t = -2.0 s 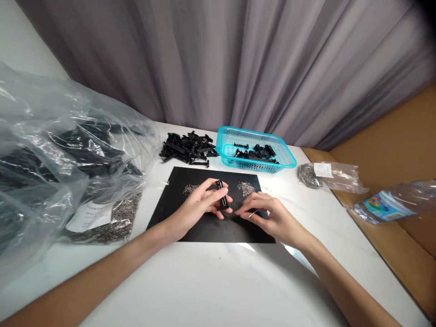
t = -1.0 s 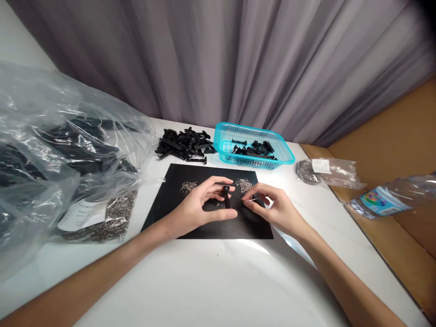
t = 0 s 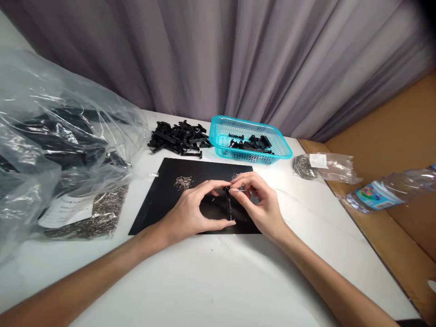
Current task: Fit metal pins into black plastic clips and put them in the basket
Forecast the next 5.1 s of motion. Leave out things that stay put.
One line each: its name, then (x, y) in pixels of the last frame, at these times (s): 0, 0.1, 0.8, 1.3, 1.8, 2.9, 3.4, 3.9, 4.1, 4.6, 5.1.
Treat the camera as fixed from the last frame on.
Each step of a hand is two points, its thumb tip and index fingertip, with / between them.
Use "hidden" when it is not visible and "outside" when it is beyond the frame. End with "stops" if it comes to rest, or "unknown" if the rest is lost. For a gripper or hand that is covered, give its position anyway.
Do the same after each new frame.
black plastic clip: (229, 203) (228, 204) (228, 204) (224, 201) (225, 204) (226, 206) (225, 207) (226, 207) (224, 200) (212, 181) (217, 187)
thin metal flat-tipped tool: hidden hidden (234, 194) (232, 200) (244, 191) (246, 188) (245, 192) (244, 191) (259, 184) (225, 214) (249, 202)
left hand: (233, 223)/(229, 186) (234, 223)/(229, 187) (232, 221)/(230, 187) (226, 216)/(229, 183) (229, 220)/(228, 186) (229, 224)/(229, 190) (230, 227)/(231, 193) (229, 225)/(231, 191) (227, 216)/(228, 186) (220, 190)/(212, 166) (222, 202)/(221, 172)
right hand: (235, 190)/(234, 191) (234, 189)/(233, 192) (237, 193)/(232, 193) (233, 197)/(227, 197) (243, 188)/(233, 190) (237, 189)/(235, 194) (236, 191)/(232, 198) (234, 191)/(232, 199) (254, 180)/(244, 190) (220, 215)/(208, 205) (237, 191)/(231, 191)

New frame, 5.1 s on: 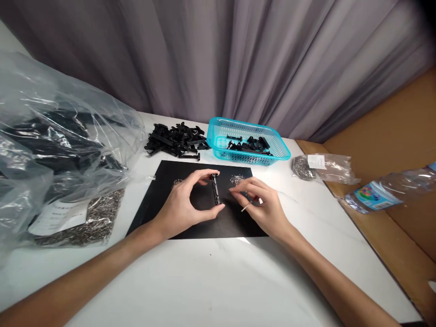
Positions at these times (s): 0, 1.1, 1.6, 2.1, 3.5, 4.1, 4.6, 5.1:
black plastic clip: (215, 190) (219, 196) (220, 197) (221, 199) (218, 195) (216, 196) (219, 199) (220, 203)
thin metal flat-tipped tool: (248, 204) (243, 206) (242, 210) (239, 207) (249, 194) (240, 201) (240, 200) hidden
left hand: (221, 205)/(219, 175) (218, 207)/(226, 180) (219, 208)/(227, 182) (219, 209)/(229, 184) (223, 212)/(222, 182) (221, 211)/(220, 183) (222, 214)/(223, 185) (224, 220)/(225, 188)
right hand: (235, 194)/(229, 194) (224, 209)/(222, 210) (226, 212)/(224, 215) (225, 212)/(225, 211) (248, 186)/(237, 202) (234, 201)/(231, 207) (240, 194)/(234, 206) (241, 191)/(232, 199)

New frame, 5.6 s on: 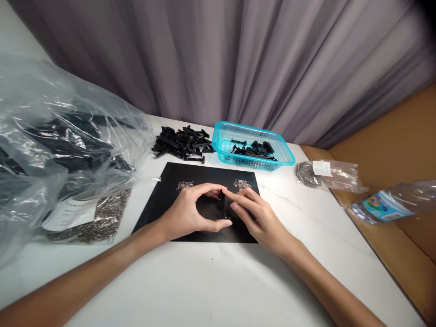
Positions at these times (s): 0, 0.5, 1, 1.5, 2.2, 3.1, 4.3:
black plastic clip: (223, 204) (219, 193) (265, 158) hidden hidden hidden hidden
black plastic clip: (194, 159) (194, 159) (194, 159) (191, 164) (190, 165) (207, 171) (218, 198)
thin metal flat-tipped tool: hidden hidden hidden (199, 210) (207, 197) (225, 201) hidden
left hand: (227, 223)/(227, 192) (221, 208)/(216, 177) (186, 171)/(186, 157) (183, 169)/(185, 165) (181, 170)/(184, 170) (208, 180)/(199, 177) (224, 215)/(225, 181)
right hand: (236, 206)/(221, 194) (224, 202)/(223, 199) (263, 153)/(261, 155) (196, 214)/(192, 198) (202, 198)/(198, 196) (224, 202)/(227, 206) (232, 203)/(233, 204)

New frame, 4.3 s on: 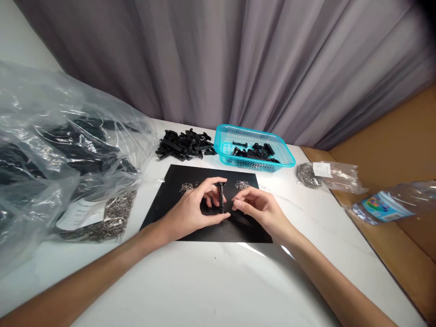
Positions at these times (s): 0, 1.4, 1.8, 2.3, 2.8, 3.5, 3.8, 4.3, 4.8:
thin metal flat-tipped tool: hidden hidden hidden hidden hidden hidden (255, 197) (244, 205) (241, 209)
left hand: (227, 215)/(227, 182) (226, 215)/(229, 183) (223, 214)/(229, 183) (220, 215)/(232, 184) (220, 215)/(233, 189) (223, 214)/(228, 185) (228, 217)/(230, 187) (225, 214)/(226, 187) (220, 213)/(225, 188)
right hand: (235, 203)/(236, 204) (230, 207)/(232, 209) (228, 212)/(229, 213) (226, 215)/(225, 217) (225, 218)/(229, 217) (228, 208)/(230, 215) (254, 190)/(242, 205) (241, 204)/(234, 211) (238, 209)/(230, 215)

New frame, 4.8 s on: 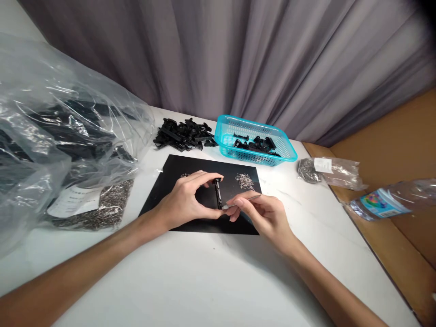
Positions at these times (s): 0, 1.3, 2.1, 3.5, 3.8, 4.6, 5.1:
black plastic clip: (218, 194) (219, 191) (222, 197) (226, 203) (227, 204) stops
left hand: (218, 205)/(224, 179) (226, 206)/(226, 177) (228, 213)/(228, 183) (233, 222)/(233, 189) (233, 223)/(235, 190) stops
right hand: (238, 201)/(229, 207) (255, 186)/(249, 189) (249, 188)/(247, 190) (245, 195)/(239, 193) (241, 198)/(238, 190) (241, 194)/(237, 194) (242, 195)/(240, 194)

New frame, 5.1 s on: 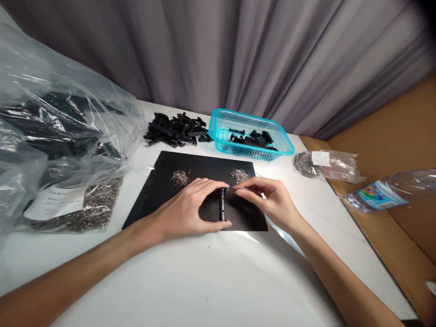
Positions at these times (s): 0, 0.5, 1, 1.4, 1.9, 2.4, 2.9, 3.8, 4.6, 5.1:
black plastic clip: (223, 204) (222, 205) (224, 206) (224, 206) (224, 205) (221, 203) (220, 205) (220, 209) (220, 209) (220, 186)
thin metal flat-tipped tool: hidden hidden hidden hidden (243, 213) (240, 223) (252, 215) (241, 190) (262, 185) (230, 194)
left hand: (228, 224)/(230, 189) (228, 224)/(231, 189) (231, 224)/(223, 192) (231, 224)/(223, 193) (230, 220)/(225, 195) (227, 216)/(224, 192) (224, 220)/(222, 194) (224, 227)/(224, 198) (223, 226)/(224, 197) (219, 207)/(220, 171)
right hand: (235, 192)/(233, 191) (236, 191)/(233, 193) (228, 189)/(227, 191) (229, 191)/(225, 192) (229, 191)/(227, 194) (229, 196)/(223, 196) (229, 205)/(220, 192) (239, 187)/(230, 193) (264, 171)/(253, 193) (225, 195)/(222, 197)

